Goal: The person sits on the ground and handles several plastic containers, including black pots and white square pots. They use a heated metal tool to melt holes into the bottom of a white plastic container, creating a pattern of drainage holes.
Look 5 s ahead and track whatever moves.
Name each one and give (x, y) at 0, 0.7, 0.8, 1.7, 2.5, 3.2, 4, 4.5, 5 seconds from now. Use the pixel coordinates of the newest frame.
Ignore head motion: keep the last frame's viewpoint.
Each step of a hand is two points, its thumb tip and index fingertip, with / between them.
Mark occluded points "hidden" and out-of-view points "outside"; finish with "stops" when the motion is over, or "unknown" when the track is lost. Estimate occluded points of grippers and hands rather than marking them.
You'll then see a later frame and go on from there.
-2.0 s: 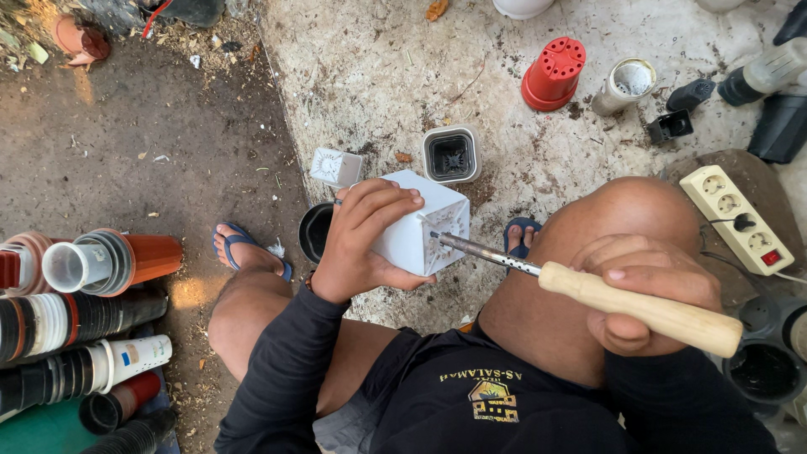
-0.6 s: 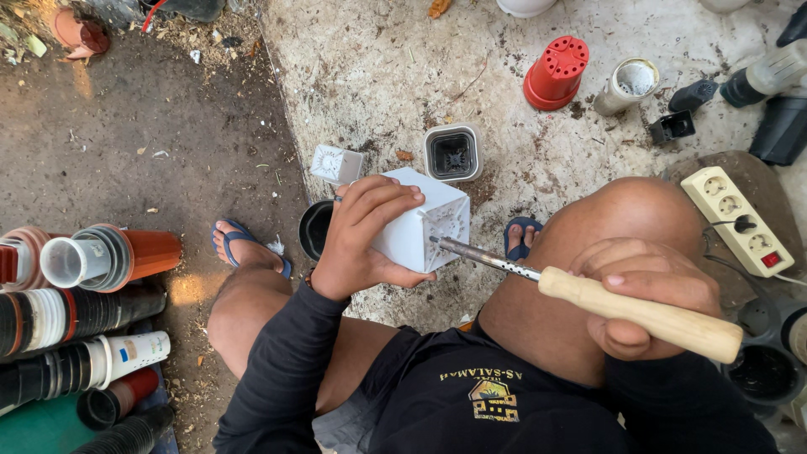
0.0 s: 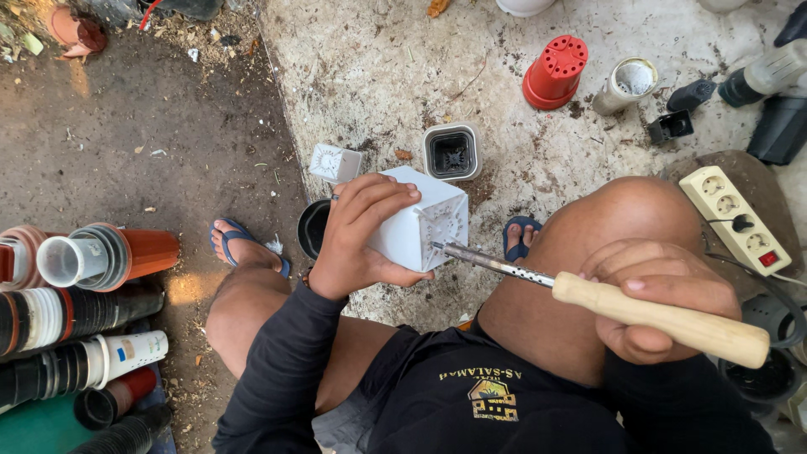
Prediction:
soldering iron with wooden handle: (605, 300) (591, 302) (588, 301) (593, 305) (580, 305) (593, 306) (608, 309) (600, 304) (590, 306)
right hand: (656, 344)/(654, 282) (631, 346)/(627, 282) (625, 347)/(625, 284) (636, 352)/(635, 288) (610, 344)/(615, 289) (632, 352)/(632, 288) (641, 345)/(645, 290) (643, 346)/(638, 280) (617, 347)/(621, 290)

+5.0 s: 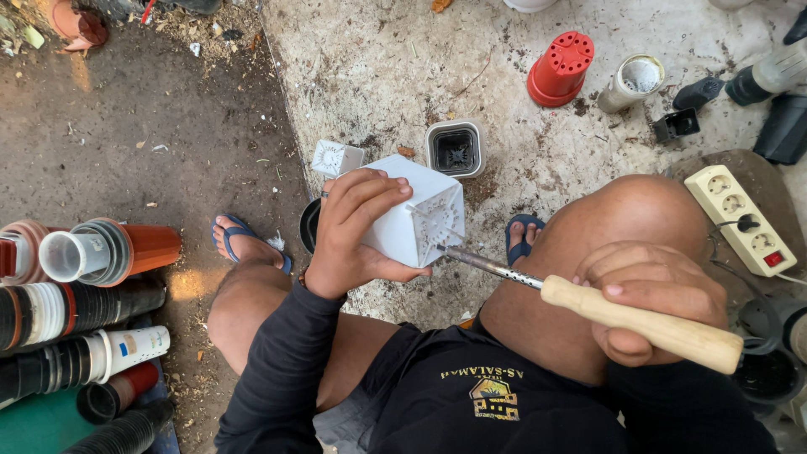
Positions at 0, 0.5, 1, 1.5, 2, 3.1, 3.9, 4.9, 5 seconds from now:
soldering iron with wooden handle: (593, 305) (623, 302) (606, 302) (599, 306) (611, 307) (608, 303) (636, 304) (597, 293) (596, 294)
right hand: (621, 347)/(625, 289) (675, 345)/(667, 282) (641, 345)/(641, 281) (627, 343)/(634, 287) (646, 345)/(646, 288) (640, 338)/(645, 284) (697, 348)/(692, 287) (634, 342)/(648, 278) (631, 344)/(646, 283)

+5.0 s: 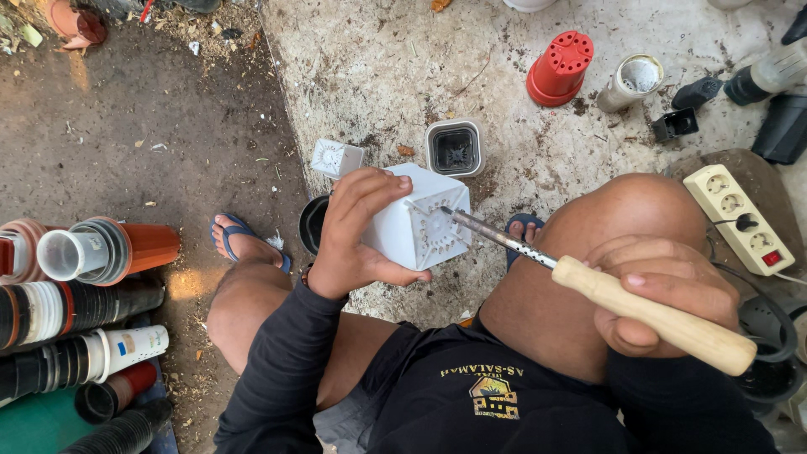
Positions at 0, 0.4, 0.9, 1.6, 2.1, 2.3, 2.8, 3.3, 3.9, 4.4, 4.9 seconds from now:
soldering iron with wooden handle: (599, 290) (596, 294) (603, 296) (594, 295) (654, 215) (658, 192) (603, 239) (598, 250) (607, 256) (600, 259) (613, 258)
left hand: (430, 280)/(402, 187) (432, 278)/(404, 187) (432, 279)/(405, 188) (433, 282)/(408, 190) (417, 283)/(378, 186) (420, 285)/(374, 191) (433, 291)/(386, 196) (436, 291)/(391, 198) stops
right hand: (635, 339)/(649, 279) (632, 342)/(651, 281) (649, 354)/(658, 288) (626, 346)/(644, 285) outside/(775, 209) outside/(761, 175) (701, 283)/(690, 221) (682, 298)/(672, 235) (701, 307)/(688, 243) (681, 309)/(666, 245) (730, 308)/(698, 242)

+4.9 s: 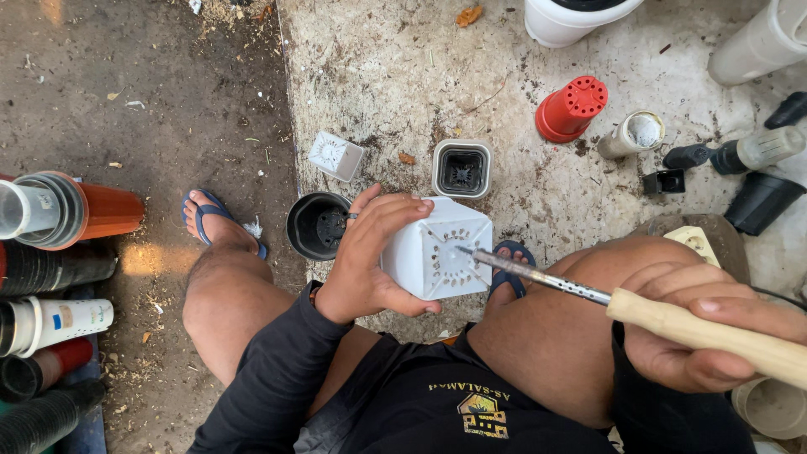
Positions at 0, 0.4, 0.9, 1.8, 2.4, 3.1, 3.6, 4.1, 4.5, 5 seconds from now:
white square plastic pot: (436, 248) (438, 263) (439, 264) (411, 241) (406, 221) (413, 225) (413, 223) (413, 220) stops
soldering iron with wooden handle: (636, 311) (626, 307) (621, 307) (636, 315) (629, 311) (623, 316) (616, 313) (624, 317) (617, 316) (633, 316)
left hand: (441, 313)/(422, 211) (423, 313)/(426, 208) (425, 313)/(430, 211) (420, 330)/(409, 212) (440, 277)/(401, 201) (452, 279)/(417, 213) (453, 280)/(414, 213) (450, 277)/(410, 211) (452, 282)/(415, 215) (448, 278)/(408, 211)
right hand: (750, 380)/(721, 311) (729, 369)/(709, 302) (722, 367)/(700, 298) (772, 376)/(722, 305) (722, 389)/(700, 308) (680, 375)/(683, 312) (675, 373)/(683, 310) (682, 377)/(691, 311) (671, 376)/(677, 311) (718, 389)/(703, 318)

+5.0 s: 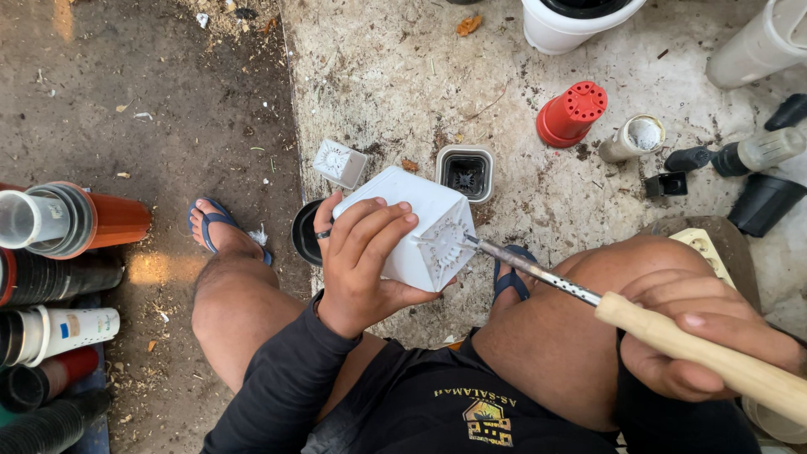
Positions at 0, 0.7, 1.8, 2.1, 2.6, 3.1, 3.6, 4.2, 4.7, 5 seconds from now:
white square plastic pot: (412, 226) (408, 224) (410, 225) (410, 224) (409, 225) (409, 224) (410, 225) (427, 238) (423, 238) (421, 236)
soldering iron with wooden handle: (634, 323) (619, 319) (631, 327) (627, 329) (620, 326) (640, 331) (650, 325) (660, 311) (667, 303) (668, 300)
left hand: (450, 286)/(410, 220) (452, 282)/(418, 222) (449, 281)/(408, 224) (450, 281)/(415, 226) (452, 284)/(417, 227) (450, 282)/(412, 225) (446, 278)/(404, 224) (438, 296)/(397, 210) (426, 292)/(391, 198) (425, 291)/(388, 201)
right hand: (720, 396)/(703, 325) (670, 379)/(679, 315) (699, 390)/(696, 321) (685, 388)/(692, 323) (670, 389)/(678, 323) (744, 407)/(726, 332) (754, 406)/(730, 329) (787, 397)/(760, 324) (800, 372)/(768, 301) (797, 367)/(757, 301)

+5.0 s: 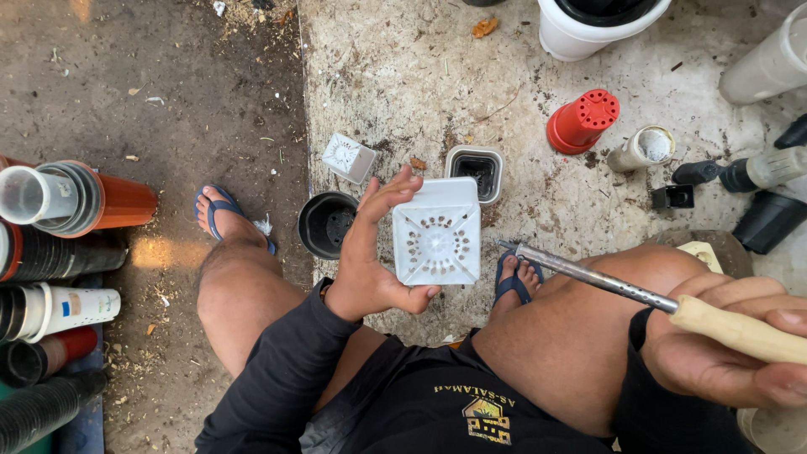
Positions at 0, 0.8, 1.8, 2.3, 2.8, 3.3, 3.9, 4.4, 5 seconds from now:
white square plastic pot: (436, 232) (435, 220) (438, 225) (438, 220) (436, 217) (434, 216) stops
soldering iron with wooden handle: (678, 310) (672, 312) (670, 301) (651, 314) (640, 321) (634, 324) (645, 322) (635, 324) (637, 327)
left hand: (437, 287)/(406, 195) (444, 284)/(407, 202) (443, 293)/(408, 210) (451, 288)/(422, 222) (456, 285)/(442, 229) (459, 284)/(448, 232) (456, 278)/(442, 227) (461, 275)/(447, 229) (459, 275)/(448, 230)
right hand: (806, 383)/(769, 315) (805, 382)/(772, 304) (806, 361)/(769, 293) (789, 388)/(751, 315) (750, 393)/(719, 320) (728, 395)/(702, 324) (759, 396)/(725, 322) (724, 386)/(707, 322) (741, 396)/(715, 326)

